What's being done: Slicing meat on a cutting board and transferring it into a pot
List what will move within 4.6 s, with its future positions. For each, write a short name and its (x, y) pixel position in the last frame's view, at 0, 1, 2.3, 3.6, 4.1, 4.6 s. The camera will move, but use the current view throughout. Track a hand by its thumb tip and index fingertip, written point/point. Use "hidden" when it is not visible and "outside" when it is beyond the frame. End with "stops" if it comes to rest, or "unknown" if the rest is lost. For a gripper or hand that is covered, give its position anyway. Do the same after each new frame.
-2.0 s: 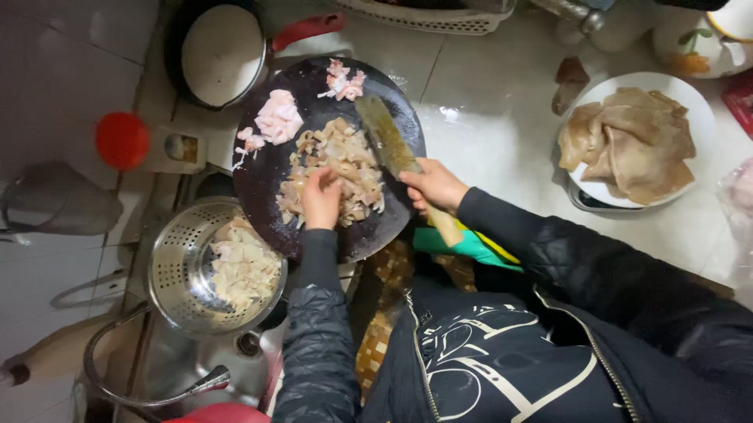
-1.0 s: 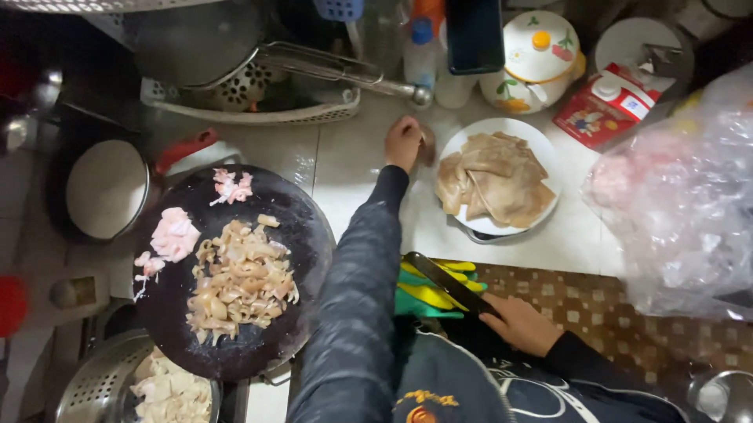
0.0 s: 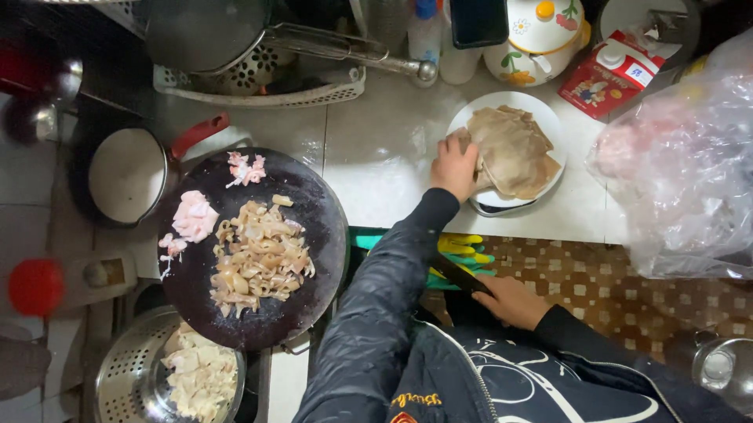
kitchen knife: (456, 274) (289, 325) (274, 307) (263, 298) (274, 317) (285, 304)
folded piece of pork skin: (468, 159) (178, 372) (224, 313) (213, 316) (218, 324) (213, 329)
left hand: (470, 172)/(471, 154) (218, 346)/(197, 341) (266, 304)/(250, 298) (260, 312)/(245, 304) (261, 322)/(241, 316) (259, 317)/(233, 307)
right hand: (472, 295)/(473, 286) (316, 338)/(321, 330) (310, 322)/(298, 306) (300, 318)/(295, 303) (312, 327)/(307, 317) (323, 319)/(316, 305)

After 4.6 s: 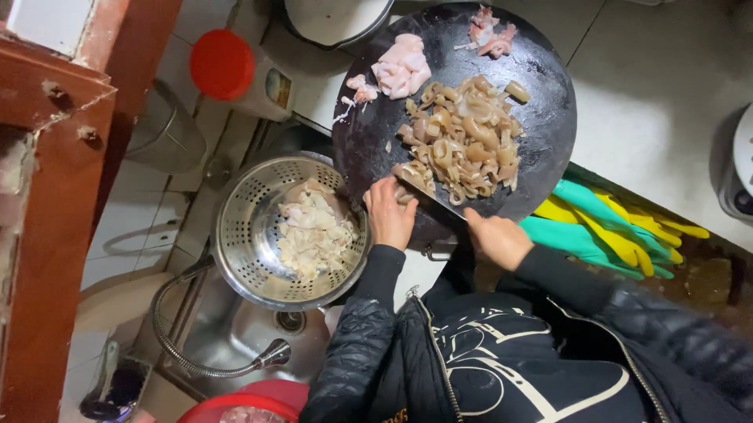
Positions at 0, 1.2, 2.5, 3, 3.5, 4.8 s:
kitchen knife: (438, 202) (441, 211) (434, 205) (430, 192) (441, 190) (500, 138)
left hand: (413, 203)/(395, 181) (401, 211)/(387, 189) (415, 209)/(401, 188) (409, 203)/(383, 177) (393, 185)/(392, 178) (422, 149)/(417, 129)
right hand: (477, 235)/(469, 218) (481, 239)/(477, 229) (473, 243)/(467, 229) (470, 229)/(465, 215) (480, 234)/(478, 219) (532, 186)/(535, 173)

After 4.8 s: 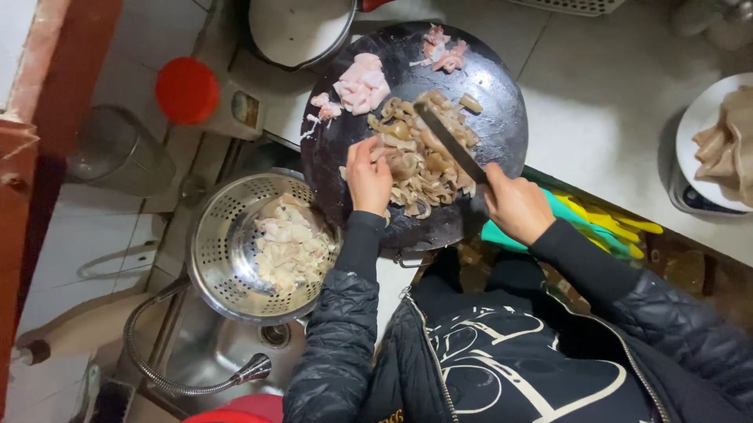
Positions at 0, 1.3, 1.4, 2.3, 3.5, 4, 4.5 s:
kitchen knife: (454, 147) outside outside outside (640, 124) (364, 201) (410, 174)
white plate: (724, 141) (724, 141) (724, 141) (704, 145) (575, 120) (582, 119) (582, 119)
large sheets of pork skin: (730, 147) outside outside outside (324, 261) (323, 247) (350, 219)
left hand: (384, 160)/(377, 141) (725, 166)/(702, 128) outside/(713, 117) (684, 126)/(667, 103) (305, 263)/(299, 240) (323, 237)/(308, 222) (362, 226)/(362, 203)
right hand: (486, 191)/(489, 178) outside outside outside (600, 170)/(609, 166) (391, 230)/(390, 219) (438, 211)/(441, 204)

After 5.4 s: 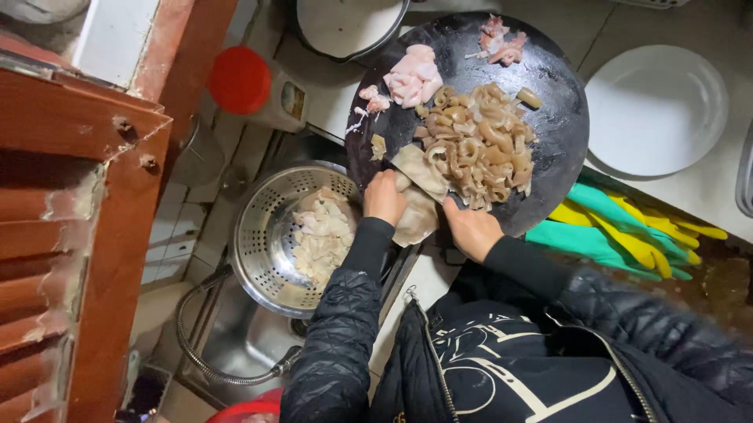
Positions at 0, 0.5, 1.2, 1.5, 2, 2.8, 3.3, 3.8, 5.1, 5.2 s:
kitchen knife: (424, 188) (464, 195) (470, 197) (453, 190) (439, 199) (435, 204) (453, 198) (420, 193) (432, 186) (427, 183)
large sheets of pork skin: (415, 197) (405, 196) (447, 207) (415, 205) (427, 209) (425, 212) (421, 211) (420, 215) (421, 198) (422, 203)
left hand: (393, 194)/(393, 184) (404, 198)/(400, 180) (442, 191)/(428, 160) (400, 196)/(381, 177) (417, 194)/(407, 178) (408, 195)/(397, 185) (404, 197)/(389, 186) (406, 199)/(393, 191) (422, 193)/(398, 171) (424, 193)/(403, 172)
right hand: (457, 220)/(450, 207) (499, 241)/(501, 231) (490, 242)/(495, 235) (474, 227)/(478, 215) (470, 236)/(466, 226) (469, 240)/(463, 227) (492, 238)/(488, 216) (453, 229)/(450, 219) (464, 227)/(466, 216) (459, 220)/(458, 210)

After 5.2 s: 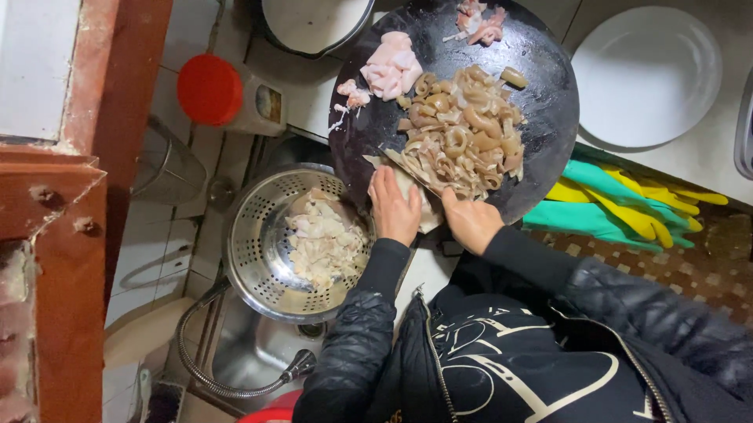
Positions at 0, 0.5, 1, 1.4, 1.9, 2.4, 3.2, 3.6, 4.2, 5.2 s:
kitchen knife: (416, 176) (437, 176) (411, 174) (425, 195) (425, 186) (415, 194) (454, 177) (436, 188) (428, 192) (436, 191)
large sheets of pork skin: (413, 197) (415, 199) (416, 203) (415, 206) (414, 206) (415, 213) (435, 202) (435, 209) (428, 212) (436, 214)
left hand: (414, 187)/(391, 168) (412, 189)/(392, 167) (410, 186)/(389, 169) (402, 192)/(382, 178) (397, 184)/(379, 174) (390, 190)/(378, 186) (418, 175)/(405, 169) (407, 183)/(392, 174) (410, 193)/(389, 185) (433, 196)/(406, 193)
right hand: (453, 211)/(451, 201) (476, 217)/(475, 205) (457, 209)/(455, 202) (470, 225)/(466, 216) (473, 220)/(468, 212) (460, 222)/(453, 209) (502, 204)/(506, 193) (481, 224)/(478, 210) (479, 222)/(475, 214) (483, 211)/(480, 204)

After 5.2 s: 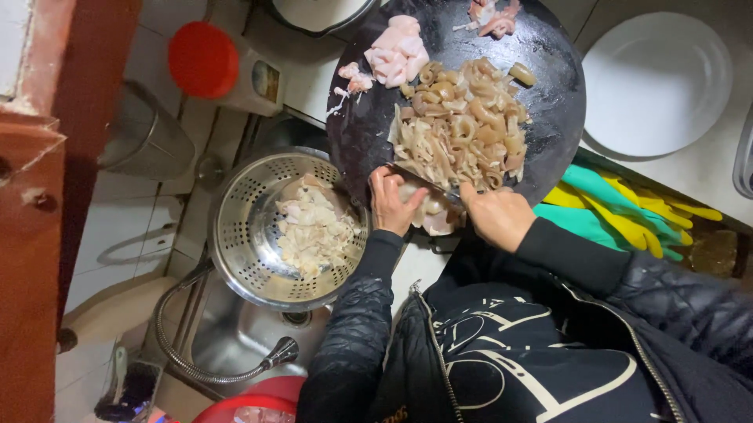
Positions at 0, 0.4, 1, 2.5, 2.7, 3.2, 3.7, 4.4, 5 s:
kitchen knife: (429, 183) (424, 182) (426, 188) (408, 175) (428, 176) (434, 200) (415, 174) (407, 180) (426, 202)
large sheets of pork skin: (428, 207) (423, 206) (431, 211) (422, 206) (422, 204) (422, 204) (416, 198) (411, 200) (426, 213)
left hand: (426, 188)/(399, 183) (382, 174)/(396, 181) (411, 199)/(400, 191) (419, 200)/(401, 183) (442, 225)/(396, 182) (429, 216)/(389, 180) (426, 209)/(395, 177) (423, 207)/(392, 178) (397, 200)/(388, 185)
right hand: (476, 207)/(474, 200) (471, 205)/(468, 202) (474, 208)/(467, 197) (448, 198)/(446, 193) (468, 197)/(472, 184) (489, 237)/(486, 229) (454, 206)/(453, 198) (453, 206)/(449, 200) (473, 227)/(472, 220)

